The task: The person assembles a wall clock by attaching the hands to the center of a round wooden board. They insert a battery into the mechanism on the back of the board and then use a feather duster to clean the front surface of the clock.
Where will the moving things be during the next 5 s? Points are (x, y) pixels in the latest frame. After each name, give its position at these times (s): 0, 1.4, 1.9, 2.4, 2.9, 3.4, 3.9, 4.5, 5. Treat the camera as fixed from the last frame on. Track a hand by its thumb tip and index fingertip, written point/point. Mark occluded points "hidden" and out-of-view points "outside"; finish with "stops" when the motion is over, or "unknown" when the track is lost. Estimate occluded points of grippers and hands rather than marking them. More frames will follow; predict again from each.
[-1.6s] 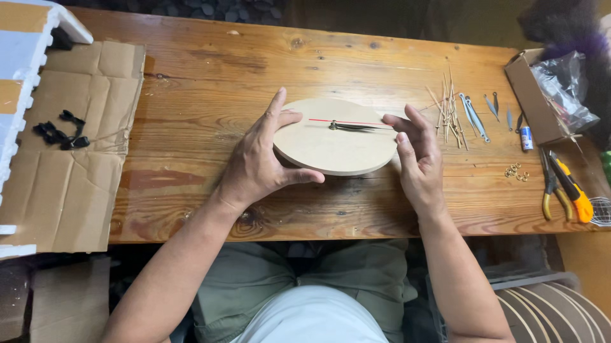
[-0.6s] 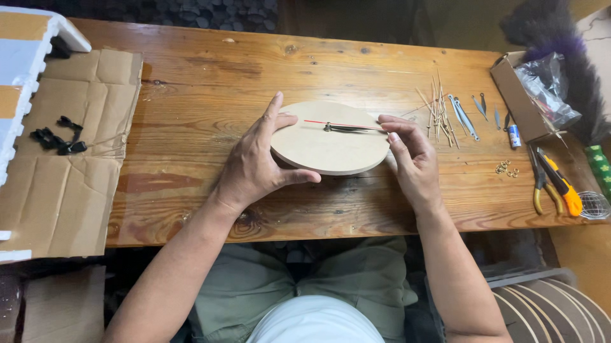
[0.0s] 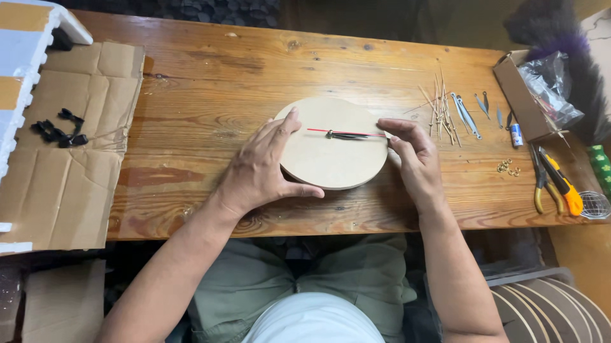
left hand: (324, 201)/(299, 110) (323, 208)/(306, 122) (323, 208)/(306, 122) (322, 209)/(307, 122) (324, 179)/(306, 124) (360, 154)/(359, 136) (366, 147)/(360, 143) (367, 143)/(359, 144) (364, 149)/(363, 135)
right hand: (392, 137)/(384, 121) (383, 144)/(385, 124) (381, 144)/(384, 121) (378, 146)/(382, 120) (380, 146)/(382, 125) (378, 146)/(382, 125) (377, 147)/(381, 126) (377, 146)/(381, 126) (383, 146)/(383, 124)

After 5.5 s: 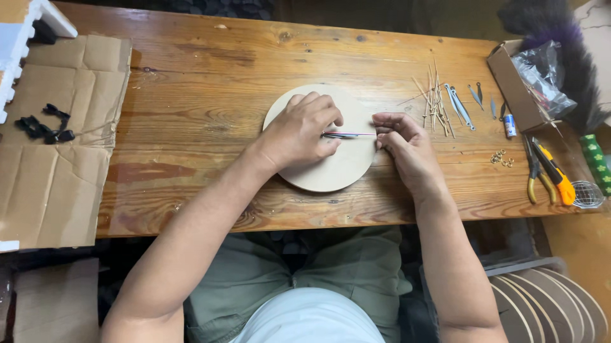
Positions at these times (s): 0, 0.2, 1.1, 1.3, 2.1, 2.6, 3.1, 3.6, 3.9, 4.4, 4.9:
round wooden clock board with hands: (320, 137) (320, 137) (320, 137) (320, 137) (320, 137) (320, 137) (320, 137) (320, 137) (320, 137) (327, 135) (329, 129)
left hand: (336, 142)/(336, 127) (338, 141)/(335, 131) (334, 142)/(334, 133) (332, 141)/(333, 135) (310, 136)/(309, 130) (315, 137)/(314, 130) (315, 135)/(312, 131) (325, 156)/(320, 130) (310, 175)/(294, 91) (300, 181)/(269, 82) (305, 165)/(263, 75)
right hand: (379, 137)/(377, 116) (379, 138)/(376, 116) (378, 138)/(375, 117) (378, 138)/(375, 117) (382, 134)/(377, 119) (380, 129)/(376, 118) (375, 129)/(374, 119) (380, 139)/(374, 121) (382, 135)/(373, 117) (394, 124)/(387, 105) (395, 121)/(387, 108)

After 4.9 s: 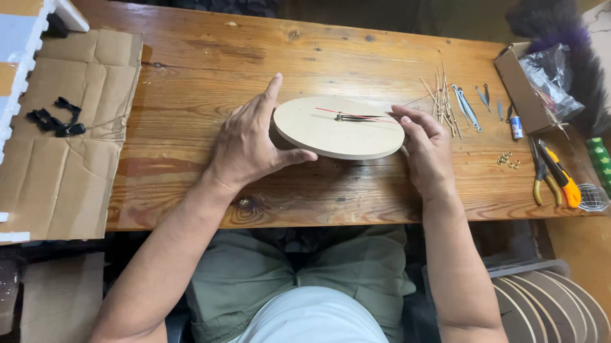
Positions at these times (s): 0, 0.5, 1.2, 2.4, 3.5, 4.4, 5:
round wooden clock board with hands: (339, 127) (338, 126) (338, 127) (336, 128) (328, 144) stops
left hand: (315, 162)/(275, 72) (316, 160)/(277, 72) (319, 160)/(279, 71) (314, 163)/(282, 79) (305, 184)/(289, 113) (324, 147)/(322, 136) (325, 146)/(323, 139)
right hand: (404, 120)/(396, 107) (410, 120)/(396, 106) (401, 114)/(393, 108) (404, 119)/(393, 113) (389, 128)/(382, 120) (349, 168)/(338, 152) (350, 167)/(336, 149)

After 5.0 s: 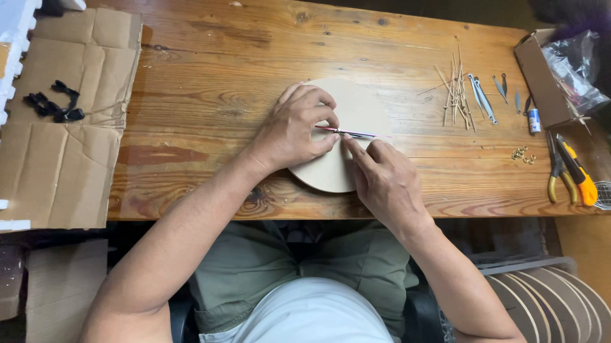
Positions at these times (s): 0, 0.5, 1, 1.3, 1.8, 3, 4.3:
left hand: (333, 137)/(332, 130) (334, 136)/(332, 129) (335, 136)/(332, 130) (336, 135)/(332, 129) (336, 135)/(332, 129) (335, 137)/(331, 129) (306, 79)/(328, 103)
right hand: (359, 160)/(345, 140) (359, 159)/(347, 139) (356, 159)/(346, 140) (356, 158)/(346, 140) (356, 161)/(346, 140) (362, 165)/(354, 146) (381, 159)/(394, 147)

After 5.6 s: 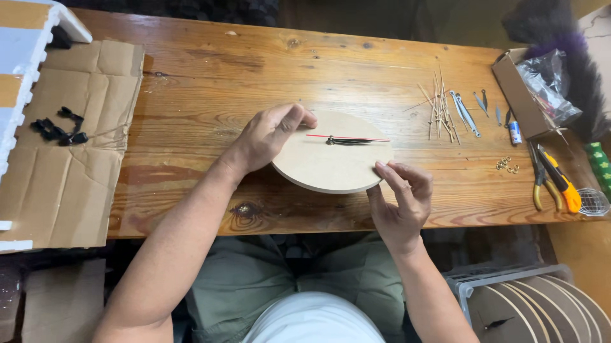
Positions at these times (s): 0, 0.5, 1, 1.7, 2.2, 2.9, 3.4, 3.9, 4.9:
left hand: (298, 105)/(316, 126) (325, 166)/(320, 144) (327, 163)/(321, 150) (327, 162)/(320, 149) (327, 162)/(321, 149) (327, 161)/(321, 149) (325, 160)/(321, 148) (322, 156)/(321, 150) (319, 131)/(327, 127)
right hand: (368, 175)/(378, 164) (372, 191)/(367, 180) (356, 182)/(341, 169) (349, 178)/(333, 162) (348, 179)/(334, 161) (347, 178)/(333, 161) (363, 209)/(348, 180) (368, 202)/(356, 182) (383, 169)/(387, 160)

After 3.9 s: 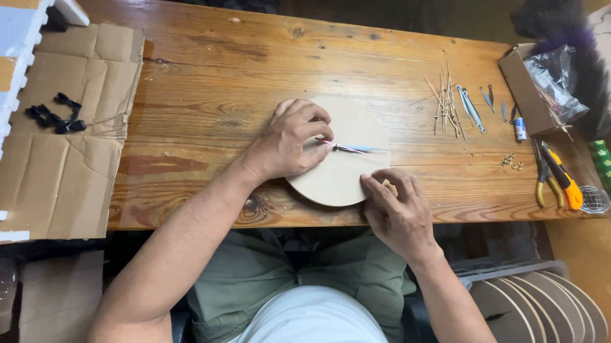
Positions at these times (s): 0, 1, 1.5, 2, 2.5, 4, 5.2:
round wooden clock board with hands: (335, 151) (346, 141) (347, 141) (347, 141) (345, 144) (334, 153) (334, 153)
left hand: (328, 149)/(327, 143) (328, 123)/(334, 119) (329, 124)/(332, 129) (329, 126)/(328, 131) (329, 128)/(327, 125) (326, 153)/(322, 149) (333, 156)/(335, 155)
right hand: (374, 197)/(363, 176) (391, 163)/(396, 155) (389, 164)/(395, 154) (388, 166)/(393, 157) (385, 171)/(387, 163) (349, 163)/(334, 150) (348, 170)/(338, 154)

